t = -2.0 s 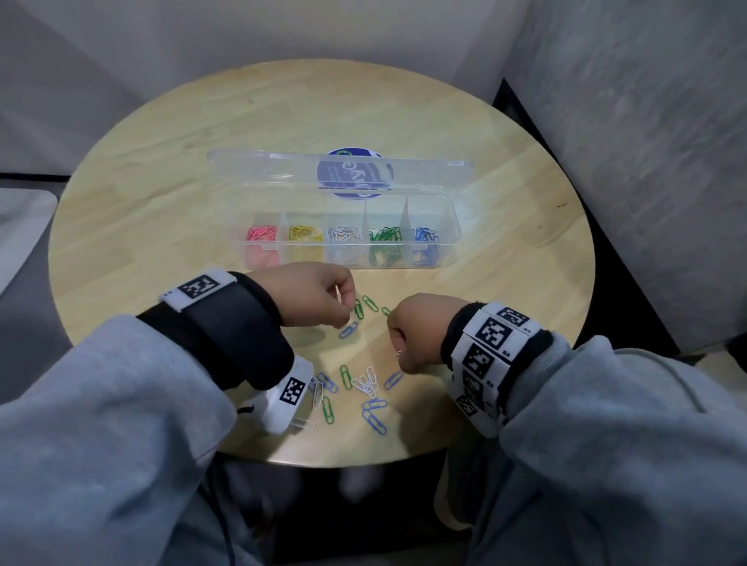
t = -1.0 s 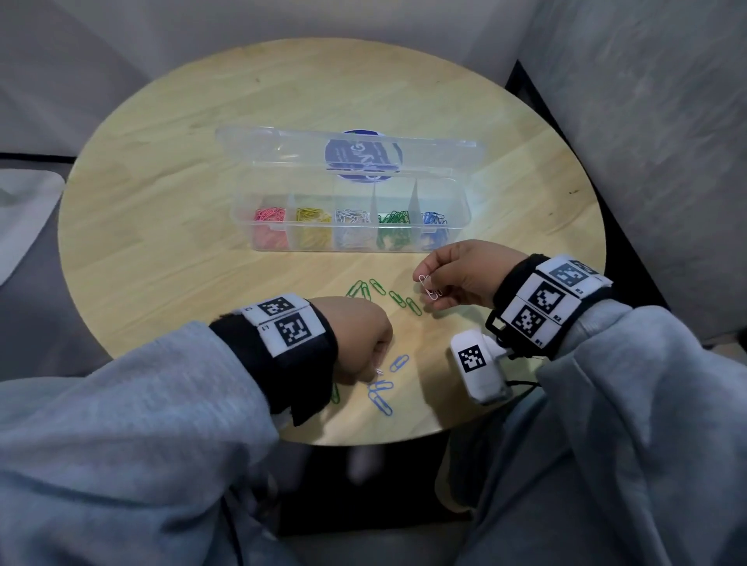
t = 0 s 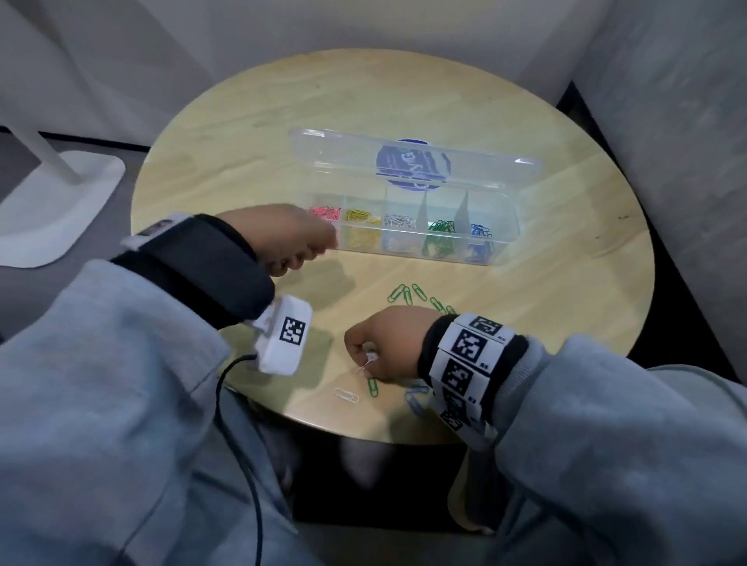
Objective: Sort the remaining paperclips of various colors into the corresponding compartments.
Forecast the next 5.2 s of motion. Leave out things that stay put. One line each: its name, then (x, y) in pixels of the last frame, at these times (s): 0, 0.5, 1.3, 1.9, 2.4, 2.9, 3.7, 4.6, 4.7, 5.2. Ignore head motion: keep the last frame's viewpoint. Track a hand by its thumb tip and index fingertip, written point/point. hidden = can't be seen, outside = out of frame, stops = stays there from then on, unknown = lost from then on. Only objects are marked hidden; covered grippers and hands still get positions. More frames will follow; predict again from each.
bunch of white paperclips: (370, 357) (402, 333) (451, 295) (453, 277) (450, 262) (423, 194) hidden hidden hidden hidden
bunch of white paperclips: hidden hidden (335, 279) hidden hidden (360, 207) (405, 221) stops
left hand: (326, 245)/(318, 250) (356, 397)/(359, 372) (361, 285)/(364, 270) (373, 344)/(366, 339) (370, 232)/(366, 231) (385, 185)/(381, 182) (400, 179)/(410, 169) (390, 307)/(397, 300) (389, 304)/(400, 302) (393, 303)/(393, 298)
right hand: (363, 369)/(360, 363) (423, 312)/(434, 308) (439, 275)/(429, 279) (463, 290)/(441, 264) (458, 270)/(434, 248) (426, 195)/(416, 184) (465, 287)/(451, 283) (438, 316)/(435, 320) (436, 320)/(433, 316) (442, 326)/(446, 333)

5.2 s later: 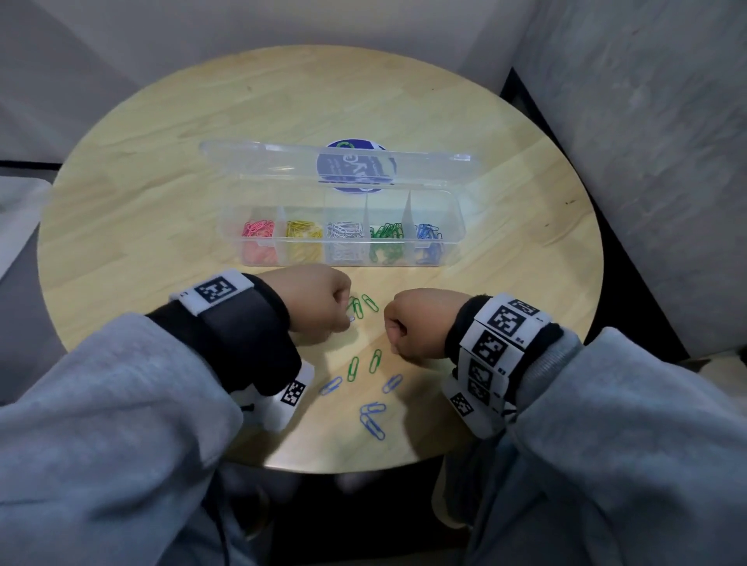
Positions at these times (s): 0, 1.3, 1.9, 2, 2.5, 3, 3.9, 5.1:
bunch of blue paperclips: (350, 315) hidden (276, 271) (277, 275) (287, 296) (301, 290) (414, 207) hidden
bunch of blue paperclips: (372, 419) (372, 419) (372, 419) (372, 415) (371, 396) (471, 256) (439, 225) hidden
left hand: (340, 320)/(337, 316) (335, 368)/(324, 365) (301, 254)/(294, 257) (305, 253)/(302, 258) (321, 268)/(317, 270) (298, 282)/(322, 265) (425, 192)/(446, 183) (361, 308)/(343, 305)
right hand: (396, 337)/(400, 344) (402, 345)/(401, 344) (370, 419)/(375, 394) (369, 438)/(371, 395) (379, 396)/(381, 385) (450, 244)/(459, 242) (467, 201)/(445, 195) (404, 316)/(407, 316)

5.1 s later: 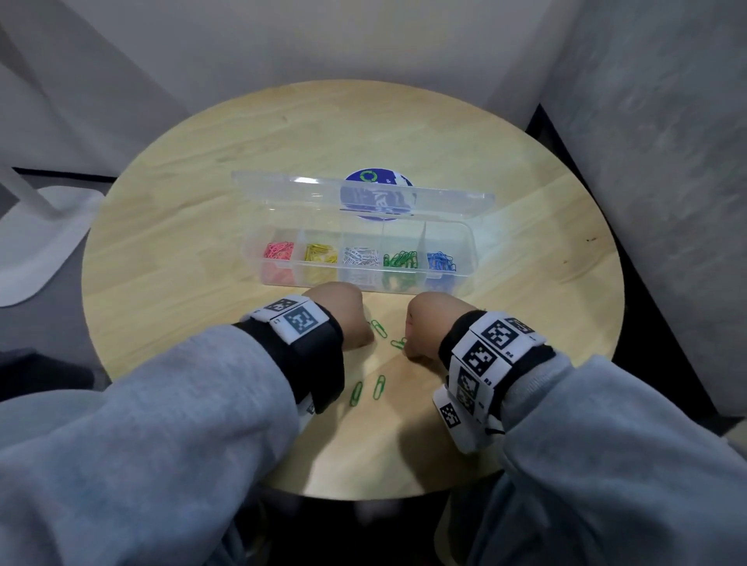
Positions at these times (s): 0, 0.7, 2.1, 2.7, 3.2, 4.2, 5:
bunch of green paperclips: (399, 344) (396, 346) (377, 327) (404, 333) (412, 340) hidden (480, 267)
bunch of green paperclips: hidden (363, 338) hidden hidden (359, 384) (364, 244) hidden
green paperclip: (379, 386) (379, 386) (379, 386) (379, 386) (379, 386) (364, 245) hidden
left hand: (370, 332)/(352, 329) (348, 342)/(345, 337) (316, 308)/(333, 318) (354, 391)/(343, 383) (352, 389)/(341, 379) (361, 250)/(352, 254) (304, 224)/(302, 227)
right hand: (412, 343)/(416, 344) (414, 343)/(396, 335) (375, 332)/(384, 323) (400, 335)/(406, 331) (405, 330)/(396, 328) (444, 278)/(461, 267) (454, 252)/(452, 254)

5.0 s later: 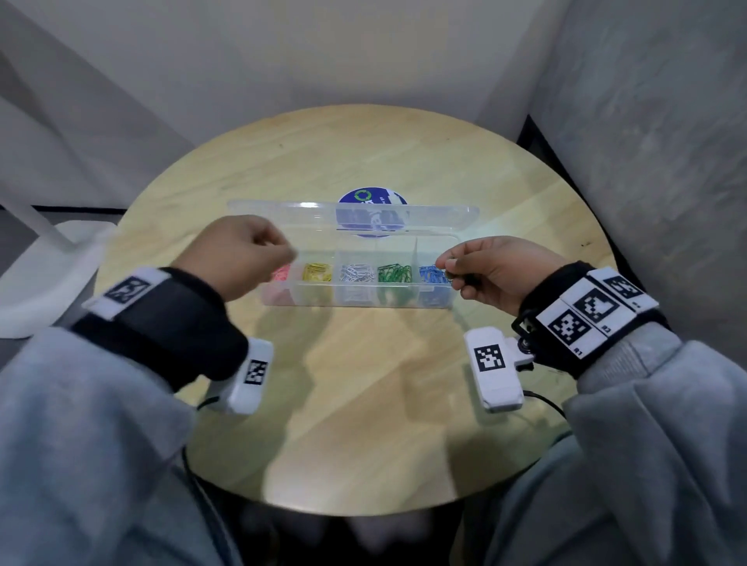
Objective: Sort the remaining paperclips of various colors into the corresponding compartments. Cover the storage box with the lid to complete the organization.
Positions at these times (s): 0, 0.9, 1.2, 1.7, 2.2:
clear plastic storage box with hinged lid: (357, 274) (344, 315) (337, 319) (342, 317) (349, 314)
bunch of green paperclips: (469, 279) (385, 314) (385, 314) hidden hidden
left hand: (297, 246)/(295, 249) (229, 314)/(246, 288) (206, 268)/(188, 228) (277, 310)/(288, 273) (278, 331)/(289, 280)
right hand: (444, 265)/(441, 267) (399, 303)/(374, 295) (422, 226)/(412, 212) (401, 332)/(402, 277) (427, 345)/(404, 277)

